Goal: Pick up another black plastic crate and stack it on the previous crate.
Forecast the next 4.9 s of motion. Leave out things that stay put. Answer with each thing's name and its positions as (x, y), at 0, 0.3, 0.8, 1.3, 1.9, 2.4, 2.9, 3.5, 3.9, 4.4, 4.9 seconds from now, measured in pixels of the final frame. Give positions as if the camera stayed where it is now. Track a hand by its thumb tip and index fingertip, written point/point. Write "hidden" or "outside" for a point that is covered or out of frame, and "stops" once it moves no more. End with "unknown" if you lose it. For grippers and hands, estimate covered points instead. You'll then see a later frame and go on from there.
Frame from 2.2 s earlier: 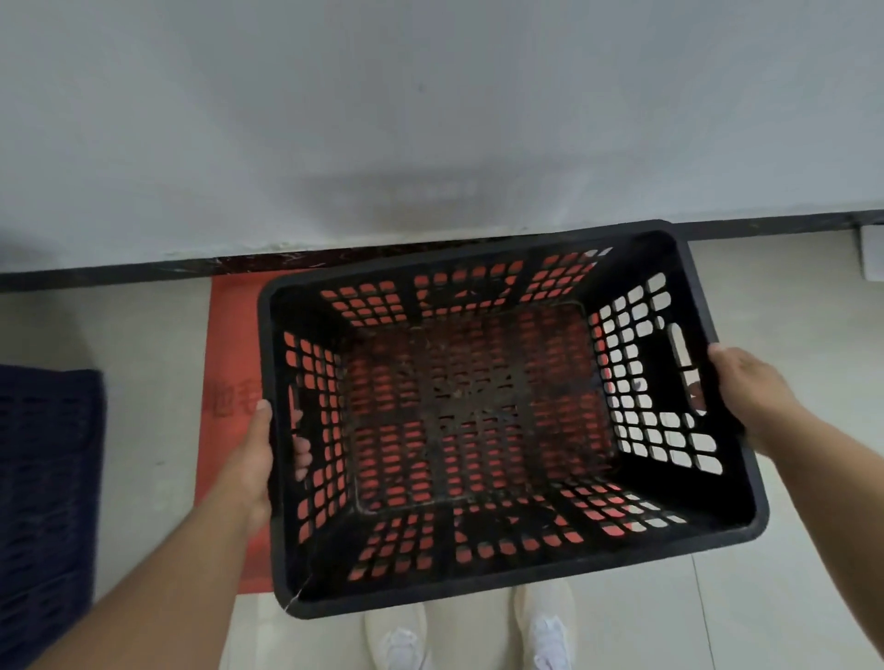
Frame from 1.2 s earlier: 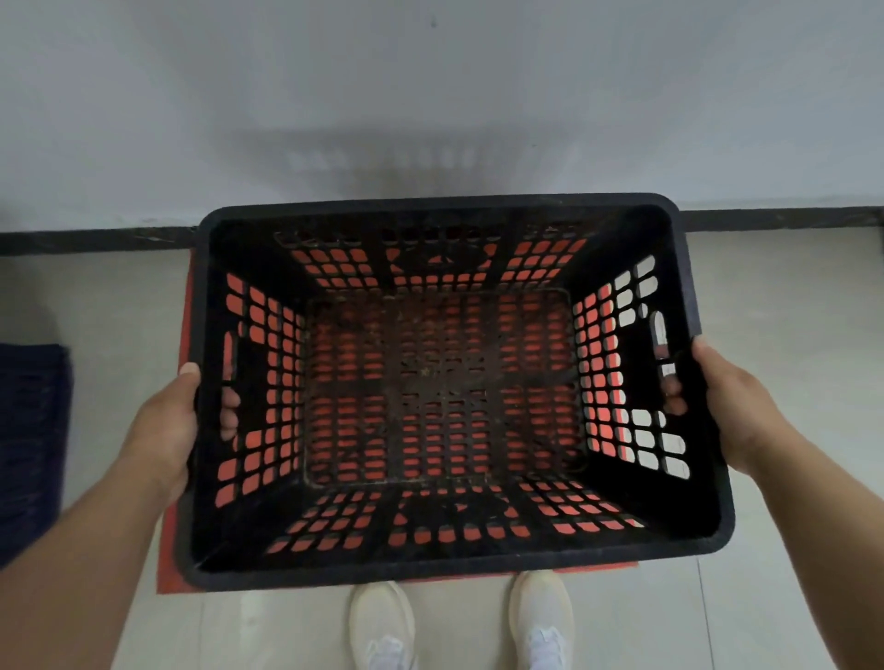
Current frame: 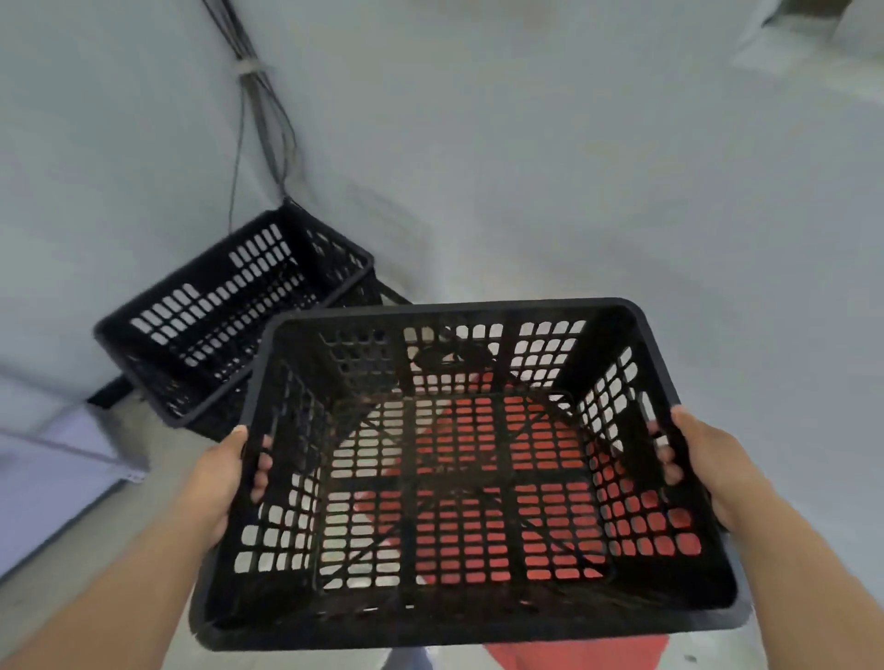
black plastic crate: (463, 477) (339, 382) (270, 286) (183, 217) (116, 192) (130, 196) (150, 199) (151, 208) (164, 199) (158, 196) (154, 200)
left hand: (245, 428)/(274, 445) (92, 387)/(132, 400) (3, 386)/(51, 391) outside outside outside outside outside outside outside outside
right hand: (671, 407)/(643, 433) (547, 265)/(531, 301) (451, 109)/(456, 151) (336, 33)/(339, 70) (242, 35)/(247, 69) (245, 75)/(249, 102) (260, 92)/(263, 120) (255, 97)/(258, 123) (265, 89)/(270, 120) stops

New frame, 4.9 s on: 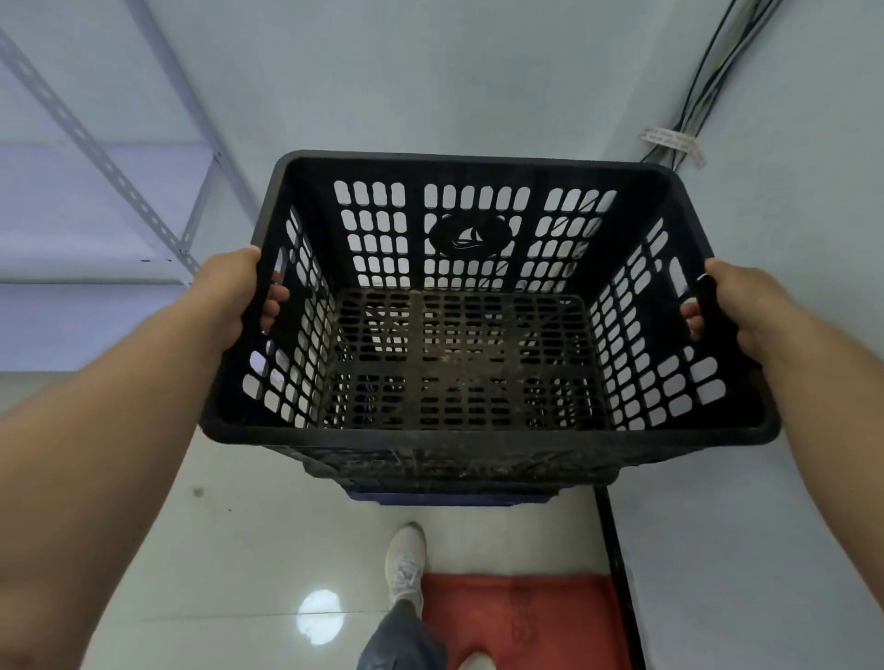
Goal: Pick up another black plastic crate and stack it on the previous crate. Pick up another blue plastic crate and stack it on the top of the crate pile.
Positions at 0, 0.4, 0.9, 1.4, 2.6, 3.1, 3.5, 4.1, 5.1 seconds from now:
black plastic crate: (481, 321) (475, 325) (474, 325) (478, 337) (286, 648) (286, 648) hidden hidden hidden
left hand: (260, 254)/(283, 279) (258, 255)/(281, 281) (253, 252)/(280, 284) (313, 255)/(286, 236) outside unknown
right hand: (703, 260)/(681, 286) (703, 267)/(678, 295) (708, 266)/(686, 299) (662, 264)/(697, 256) outside unknown

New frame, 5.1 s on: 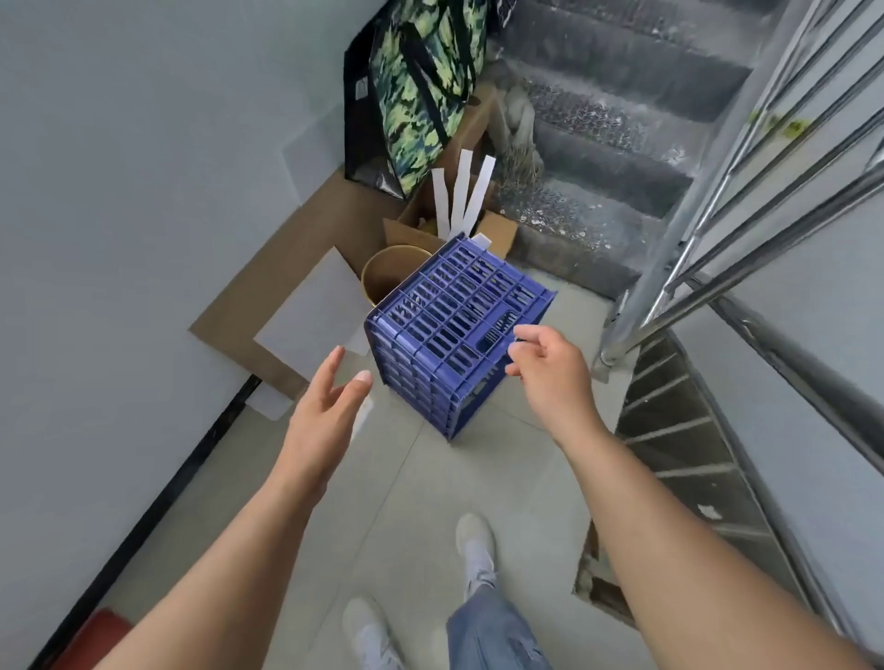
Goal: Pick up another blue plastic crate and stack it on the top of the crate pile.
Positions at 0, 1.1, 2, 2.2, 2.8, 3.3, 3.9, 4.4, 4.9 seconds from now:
blue plastic crate: (456, 334) (458, 319) (425, 382) (400, 409) (344, 490) (290, 586) outside outside outside
left hand: (369, 366)/(343, 336) (408, 350)/(398, 339) (237, 459)/(252, 447) (176, 508)/(197, 491) outside/(93, 661) outside outside outside outside
right hand: (519, 346)/(510, 327) (509, 344)/(490, 341) (377, 439)/(378, 417) (333, 465)/(339, 436) (254, 552)/(270, 518) outside/(191, 633) outside outside outside

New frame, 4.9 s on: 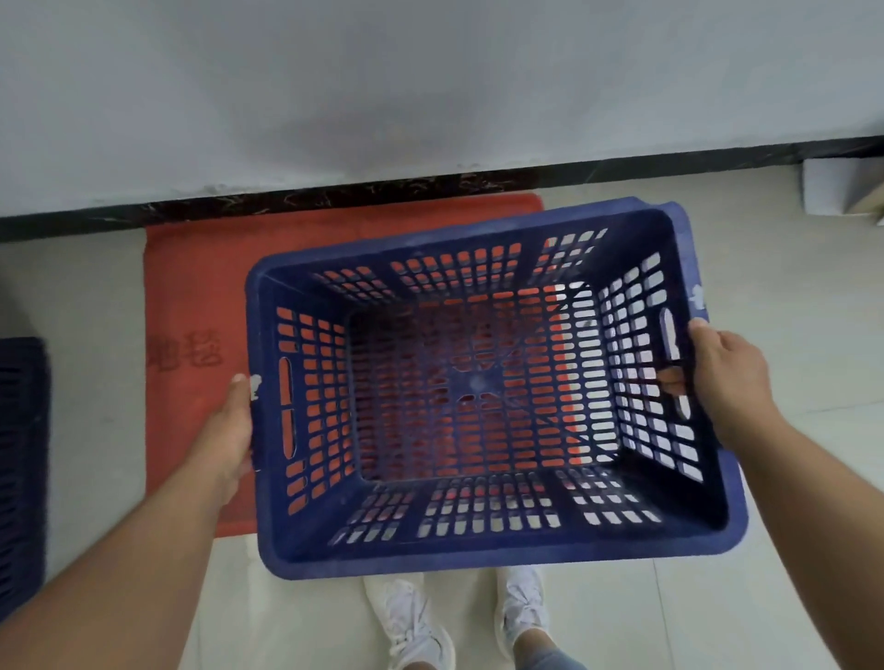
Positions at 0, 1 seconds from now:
blue plastic crate: (490, 391) (375, 356)
left hand: (244, 373)/(287, 399) (150, 349)/(198, 364)
right hand: (692, 321)/(671, 349) (568, 308)/(539, 326)

